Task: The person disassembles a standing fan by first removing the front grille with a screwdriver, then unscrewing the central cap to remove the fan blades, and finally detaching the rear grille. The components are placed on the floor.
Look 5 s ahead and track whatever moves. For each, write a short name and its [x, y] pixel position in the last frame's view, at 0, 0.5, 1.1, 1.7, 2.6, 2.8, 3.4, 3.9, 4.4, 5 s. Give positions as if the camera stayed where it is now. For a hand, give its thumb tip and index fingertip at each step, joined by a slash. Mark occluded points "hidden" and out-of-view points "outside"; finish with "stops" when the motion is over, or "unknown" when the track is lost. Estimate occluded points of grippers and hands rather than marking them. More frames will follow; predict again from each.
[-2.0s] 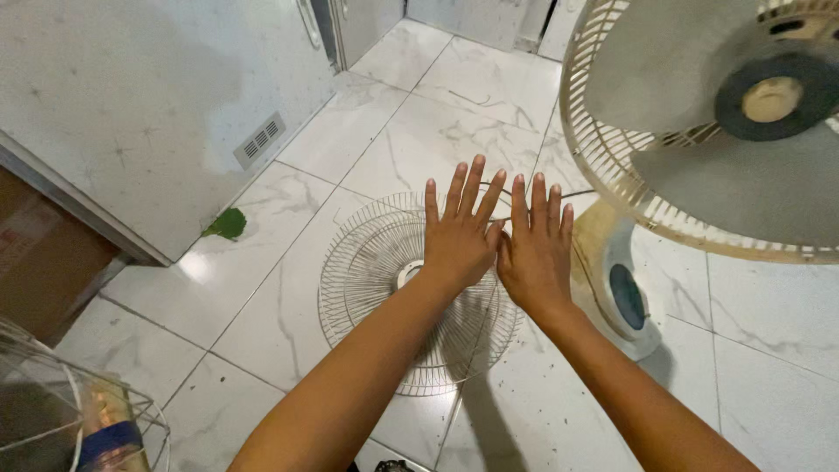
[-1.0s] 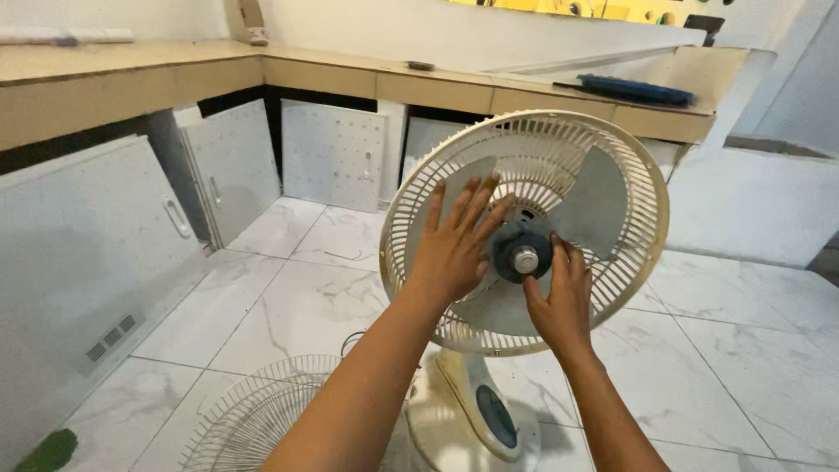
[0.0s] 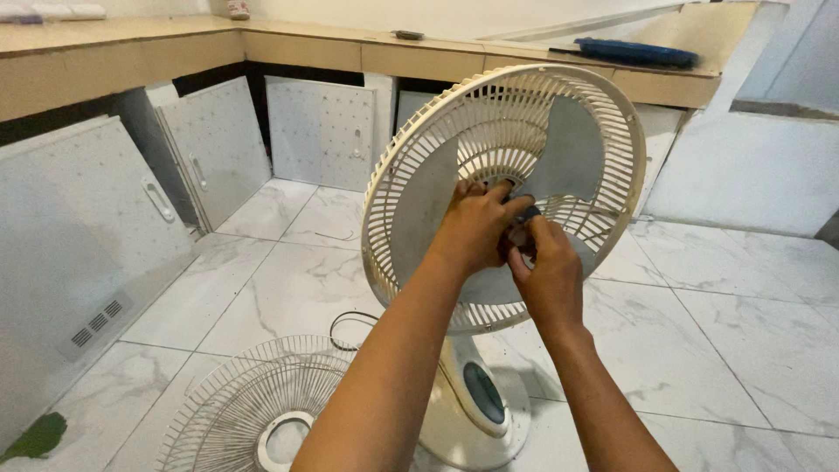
grey three-blade fan propeller with dark hub: [518, 223] [518, 223] [515, 227] [516, 224] [508, 230] [506, 231] stops
small white blade cap: [518, 236] [519, 235] [520, 227] [521, 237] [506, 239] [503, 239] [503, 238] [503, 236] [496, 236] [493, 239]
left hand: [507, 245]/[528, 202] [499, 255]/[531, 204] [483, 247]/[514, 198] [508, 233]/[521, 207] [488, 252]/[518, 207] [483, 252]/[517, 208] [482, 256]/[519, 206] stops
right hand: [510, 247]/[524, 235] [511, 242]/[528, 234] [519, 226]/[523, 241] [509, 244]/[529, 241] [514, 252]/[520, 245] [515, 256]/[520, 240] [521, 256]/[526, 243] [521, 257]/[510, 251] [523, 259]/[519, 244] [519, 263]/[505, 258]

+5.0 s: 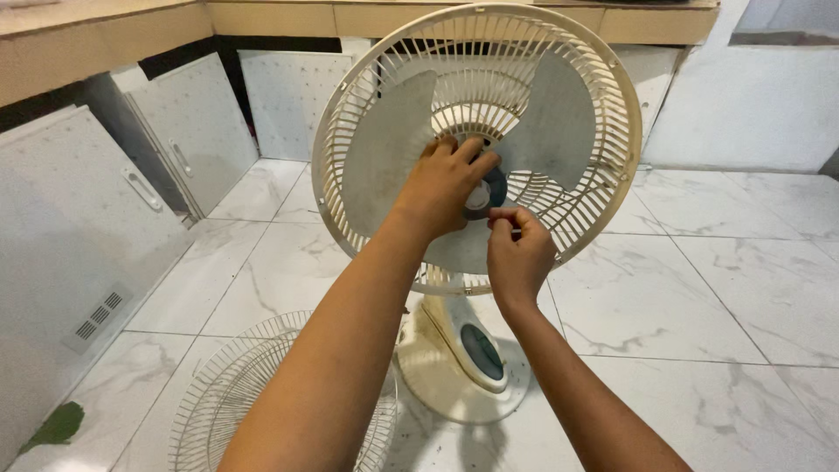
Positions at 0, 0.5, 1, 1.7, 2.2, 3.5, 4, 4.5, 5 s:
small white blade cap: [477, 197] [478, 197] [476, 197] [476, 198] [484, 192] [517, 178] [504, 182] [529, 211] [516, 206]
left hand: [460, 216]/[493, 159] [459, 218]/[492, 160] [456, 218]/[493, 157] [471, 211]/[493, 156] [451, 211]/[490, 155] [509, 182]/[508, 158] [504, 180]/[500, 170] [472, 159]/[461, 151] [460, 190]/[462, 155]
right hand: [502, 218]/[488, 214] [489, 220]/[483, 216] [491, 226]/[496, 197] [472, 226]/[488, 189] [476, 195]/[491, 186] [544, 186]/[513, 177] [530, 184]/[503, 179] [540, 188]/[531, 185] [485, 198]/[502, 192]

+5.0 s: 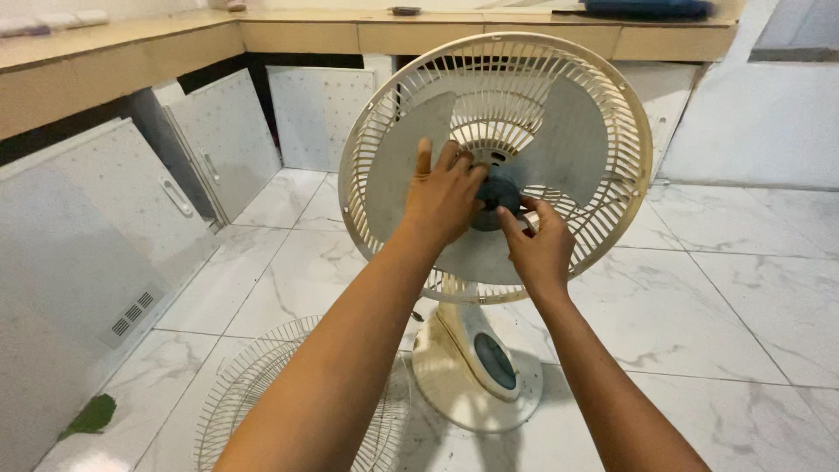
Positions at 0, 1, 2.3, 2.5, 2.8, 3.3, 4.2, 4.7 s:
grey three-blade fan propeller with dark hub: [494, 203] [497, 204] [500, 210] [499, 209] [499, 209] [500, 213] [509, 199] [388, 178]
small white blade cap: [530, 220] [535, 219] [538, 223] [538, 221] [538, 223] [544, 229] [593, 183] [465, 186]
left hand: [475, 204]/[478, 170] [483, 213]/[483, 166] [486, 225]/[482, 165] [486, 226]/[482, 166] [486, 229]/[476, 178] [490, 228]/[483, 176] [507, 191]/[461, 194] [400, 167]/[365, 136]
right hand: [499, 212]/[516, 206] [502, 215]/[525, 208] [503, 219]/[529, 206] [502, 218]/[527, 205] [501, 220]/[529, 204] [507, 224]/[529, 214] [551, 169]/[562, 167] [411, 182]/[425, 189]

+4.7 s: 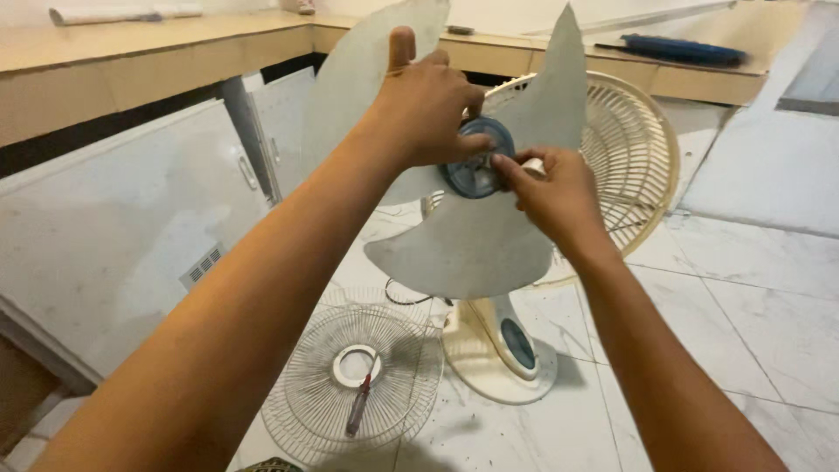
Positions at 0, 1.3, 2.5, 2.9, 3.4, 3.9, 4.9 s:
grey three-blade fan propeller with dark hub: [477, 157] [352, 365] stops
small white blade cap: [532, 169] [381, 354] hidden hidden hidden hidden [353, 354]
cream standing fan with rear grille: [577, 184] [577, 184] [577, 184] [577, 184] [577, 184] [519, 163] [531, 174]
left hand: [486, 151]/[461, 126] [345, 389]/[346, 349] [424, 265]/[418, 212] [437, 228]/[410, 180] [458, 227]/[415, 181] [459, 228]/[424, 179] [521, 238]/[522, 186]
right hand: [494, 161]/[499, 169] [375, 357]/[377, 346] [417, 254]/[412, 218] [532, 221]/[563, 183] [540, 200]/[534, 180] [534, 180]/[528, 180] [540, 207]/[537, 210]

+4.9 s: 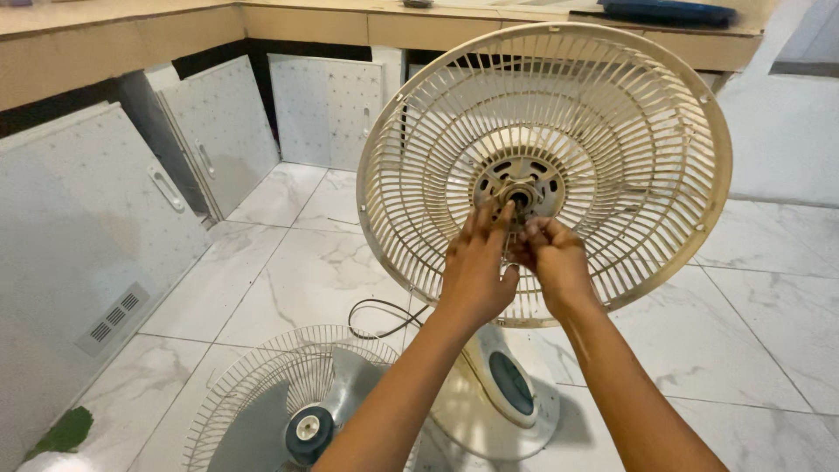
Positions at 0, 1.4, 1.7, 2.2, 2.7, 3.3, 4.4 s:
grey three-blade fan propeller with dark hub: [311, 431] [321, 436] [314, 427] [310, 384] [292, 364] [428, 272] [535, 211]
cream standing fan with rear grille: [522, 191] [451, 277] stops
left hand: [512, 270]/[507, 203] [313, 456]/[324, 389] [307, 462]/[321, 396] [303, 416]/[305, 388] [316, 403]/[268, 339] [427, 301]/[396, 231] [510, 253]/[517, 169]
right hand: [530, 224]/[527, 228] [340, 457]/[345, 404] [337, 431]/[334, 407] [337, 382]/[327, 355] [330, 376]/[321, 353] [466, 321]/[488, 261] [536, 237]/[569, 204]

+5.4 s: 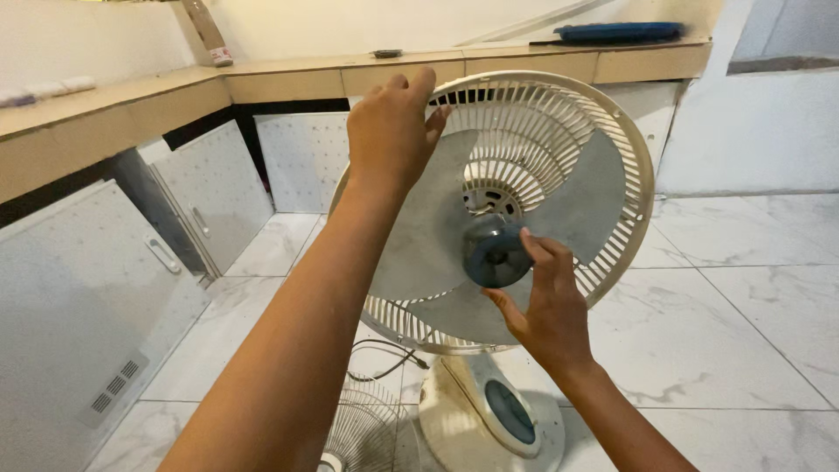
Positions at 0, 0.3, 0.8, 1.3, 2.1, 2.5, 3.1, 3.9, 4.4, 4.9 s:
grey three-blade fan propeller with dark hub: [496, 250] [494, 252] [489, 253] [492, 255] [492, 249] [490, 252] [494, 249] [490, 245] [488, 243] [476, 245]
left hand: [446, 109]/[422, 93] [461, 101]/[424, 90] [469, 98]/[429, 90] [472, 97]/[427, 95] [475, 99]/[428, 89] [477, 102]/[427, 77] [481, 108]/[429, 68] [480, 126]/[433, 73] [469, 138]/[426, 78] [463, 171]/[417, 84]
right hand: [485, 294]/[528, 232] [477, 285]/[533, 241] [504, 279]/[526, 237] [498, 304]/[514, 251] [509, 298]/[511, 262] [476, 314]/[480, 263] [475, 332]/[479, 276] [460, 319]/[472, 252] [464, 303]/[490, 237] [455, 270]/[482, 212]

